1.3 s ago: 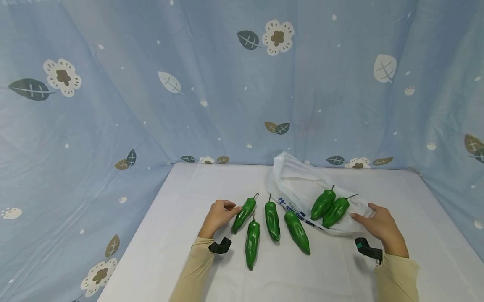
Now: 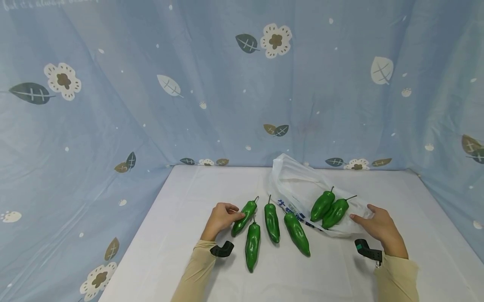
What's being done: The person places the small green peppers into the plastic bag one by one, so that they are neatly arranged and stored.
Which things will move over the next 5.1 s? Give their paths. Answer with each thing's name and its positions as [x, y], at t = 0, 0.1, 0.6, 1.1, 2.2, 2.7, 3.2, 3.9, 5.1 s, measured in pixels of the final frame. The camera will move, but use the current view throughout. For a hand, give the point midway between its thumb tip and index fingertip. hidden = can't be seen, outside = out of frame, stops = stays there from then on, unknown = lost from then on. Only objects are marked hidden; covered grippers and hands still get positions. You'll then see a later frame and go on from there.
small green pepper: [244, 216] [244, 217] [243, 214] [242, 211] [246, 208] [251, 203] [255, 201] [259, 196] [275, 186]
left hand: [239, 216] [239, 215] [239, 213] [239, 210] [242, 206] [246, 202] [251, 200] [255, 194] [271, 184]

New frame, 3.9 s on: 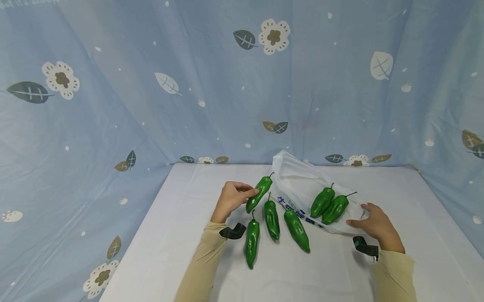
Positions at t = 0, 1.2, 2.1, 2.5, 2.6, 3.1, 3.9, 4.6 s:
small green pepper: [259, 193] [275, 184] [291, 179] [296, 179] [297, 179] [300, 182] [305, 186] [308, 188]
left hand: [255, 191] [271, 181] [288, 177] [293, 177] [293, 178] [298, 179] [304, 183] [307, 189]

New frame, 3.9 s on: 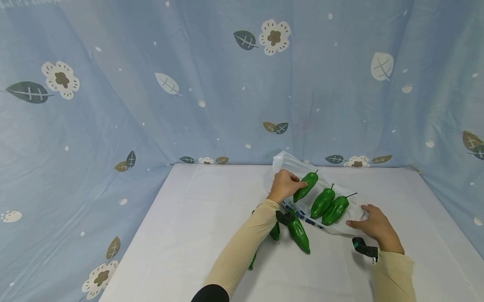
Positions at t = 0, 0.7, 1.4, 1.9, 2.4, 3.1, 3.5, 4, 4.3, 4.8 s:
small green pepper: [306, 186] [308, 189] [308, 192] [309, 193] [309, 195] stops
left hand: [304, 184] [307, 189] [309, 194] [309, 197] [310, 198] [308, 201] [308, 200] [306, 197] [305, 194] [301, 186]

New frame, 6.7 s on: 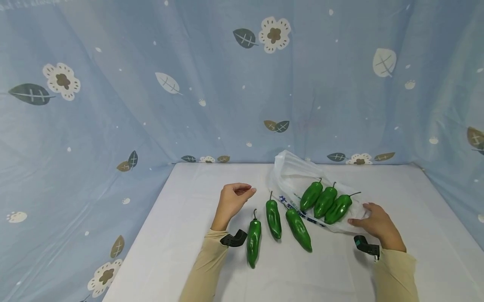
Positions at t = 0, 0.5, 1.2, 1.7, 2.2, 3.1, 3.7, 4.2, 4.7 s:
small green pepper: [253, 242] [253, 242] [253, 242] [253, 242] [257, 246] [260, 247] [258, 241] [255, 235] [256, 220]
left hand: [252, 189] [244, 201] [241, 223] [243, 230] [246, 233] [255, 239] [252, 235] [250, 227] [251, 213]

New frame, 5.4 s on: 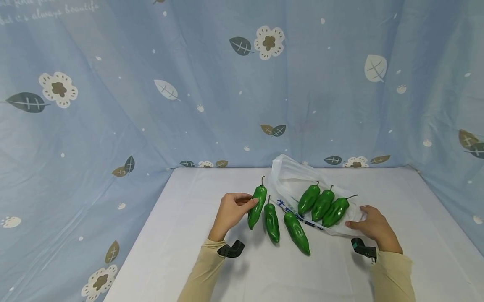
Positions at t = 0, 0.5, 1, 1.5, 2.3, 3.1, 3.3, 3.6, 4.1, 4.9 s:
small green pepper: [257, 206] [262, 195] [267, 185] [271, 178] [280, 173] [288, 176] [291, 178] [293, 178] [294, 180] [295, 185]
left hand: [255, 201] [259, 190] [265, 181] [270, 173] [279, 169] [288, 172] [291, 173] [293, 175] [294, 178] [296, 183]

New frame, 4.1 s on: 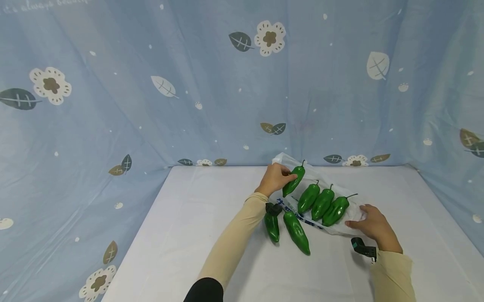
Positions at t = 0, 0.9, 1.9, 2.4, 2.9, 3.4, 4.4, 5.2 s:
small green pepper: [294, 180] [295, 184] [297, 189] stops
left hand: [295, 177] [296, 182] [298, 187] [298, 190] [300, 190] [298, 193] [284, 175] [267, 186]

